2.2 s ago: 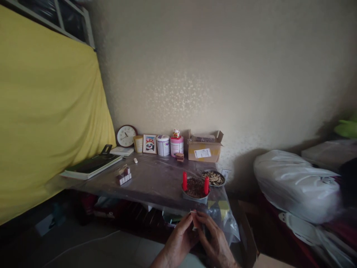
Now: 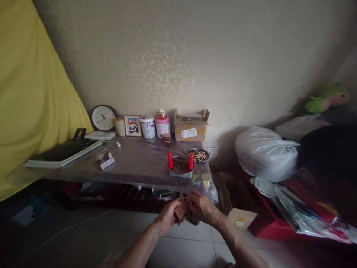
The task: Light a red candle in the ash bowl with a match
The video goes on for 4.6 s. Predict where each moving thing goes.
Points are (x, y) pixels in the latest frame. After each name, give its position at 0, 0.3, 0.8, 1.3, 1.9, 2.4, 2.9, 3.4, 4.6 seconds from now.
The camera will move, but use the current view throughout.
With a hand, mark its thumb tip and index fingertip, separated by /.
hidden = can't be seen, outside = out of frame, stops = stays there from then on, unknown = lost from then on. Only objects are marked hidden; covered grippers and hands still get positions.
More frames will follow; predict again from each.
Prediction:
small brown matchbox: (181, 210) (181, 209) (181, 211) (180, 213) (180, 208) (181, 209) (179, 204) (177, 201) (178, 197)
wooden matchstick: hidden hidden hidden hidden (186, 201) (188, 196) (191, 192) (190, 189) hidden
left hand: (182, 201)/(188, 200) (181, 201)/(187, 200) (182, 203)/(188, 203) (183, 201)/(188, 198) (180, 200)/(186, 195) (182, 200)/(189, 198) (178, 196)/(184, 191) (176, 193)/(182, 187) (176, 192)/(179, 184)
right hand: (189, 202)/(188, 205) (190, 203)/(187, 207) (190, 205)/(189, 208) (191, 207)/(189, 208) (192, 200)/(187, 202) (187, 201)/(185, 203) (193, 187)/(193, 190) (191, 189)/(192, 189) (182, 206)/(183, 188)

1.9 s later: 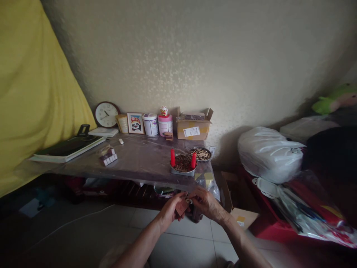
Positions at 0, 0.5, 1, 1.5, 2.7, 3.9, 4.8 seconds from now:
small brown matchbox: (182, 206) (183, 207) (181, 202) (179, 199) (180, 195) stops
wooden matchstick: (189, 199) (191, 195) (193, 190) (192, 188) hidden hidden hidden
left hand: (182, 198)/(188, 193) (185, 198)/(191, 196) (180, 194)/(186, 189) (178, 191)/(184, 185) (178, 189)/(182, 182) (178, 189)/(183, 187) (180, 191)/(184, 188)
right hand: (194, 199)/(189, 200) (189, 199)/(187, 201) (196, 186)/(196, 188) (194, 188)/(195, 187) (184, 204)/(185, 186) (185, 203)/(185, 189) (186, 203)/(185, 190)

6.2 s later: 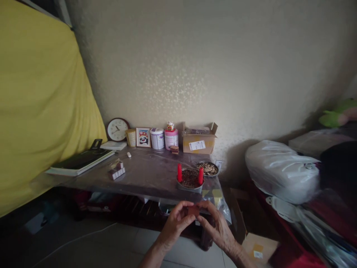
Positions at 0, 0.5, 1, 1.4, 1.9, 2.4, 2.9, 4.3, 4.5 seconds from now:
small brown matchbox: (193, 211) (193, 212) (193, 212) (189, 210) (190, 210) (189, 208) (190, 210) (185, 202) (186, 202)
wooden matchstick: hidden hidden hidden (203, 203) (206, 198) (202, 201) (198, 206) (208, 193) (213, 192)
left hand: (195, 216)/(194, 206) (197, 219)/(196, 210) (197, 219)/(196, 210) (191, 212)/(192, 205) (191, 210)/(192, 205) (191, 209)/(191, 204) (192, 211)/(192, 205) (185, 203)/(186, 201) (184, 203)/(185, 201)
right hand: (199, 216)/(197, 208) (201, 215)/(199, 207) (201, 215)/(199, 207) (208, 205)/(205, 201) (211, 202)/(209, 198) (208, 204)/(205, 201) (205, 211)/(201, 207) (214, 199)/(211, 198) (218, 196)/(216, 195)

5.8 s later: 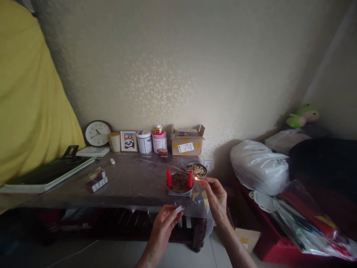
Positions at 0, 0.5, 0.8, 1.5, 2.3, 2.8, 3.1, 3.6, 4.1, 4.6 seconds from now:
small brown matchbox: (177, 211) (178, 211) (178, 211) (179, 211) (179, 211) (179, 211) (179, 211) (180, 211) (183, 215) (184, 215)
wooden matchstick: (199, 179) (198, 173) (197, 171) (195, 172) (194, 172) (195, 172) (198, 171) (214, 174) (202, 173) hidden
left hand: (175, 210)/(178, 208) (176, 210)/(179, 209) (177, 210)/(179, 210) (177, 210)/(179, 209) (177, 211)/(179, 210) (178, 211)/(179, 210) (177, 210)/(179, 210) (178, 211)/(180, 211) (180, 214)/(181, 215) (182, 213)/(183, 215)
right hand: (204, 182)/(205, 183) (204, 174)/(204, 175) (202, 172)/(202, 172) (199, 172)/(199, 173) (198, 173)/(198, 174) (199, 172)/(199, 173) (203, 170)/(203, 173) (217, 174)/(218, 176) (204, 174)/(203, 174) (198, 167)/(197, 169)

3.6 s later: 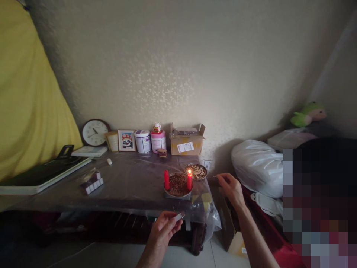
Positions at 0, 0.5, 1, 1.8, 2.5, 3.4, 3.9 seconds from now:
small brown matchbox: (177, 217) (180, 221) (182, 222) (184, 228) (182, 229) stops
wooden matchstick: (214, 176) (201, 175) hidden hidden hidden hidden hidden
left hand: (175, 218)/(177, 217) (177, 220)/(179, 220) (180, 220)/(180, 221) (186, 228)/(183, 225) (184, 231)/(182, 223) (184, 234)/(183, 225) (184, 235)/(183, 224)
right hand: (217, 176)/(218, 178) (204, 175)/(203, 176) (197, 168)/(197, 170) (188, 230)/(186, 228) (184, 235)/(183, 229) (185, 237)/(183, 233) (185, 236)/(183, 233)

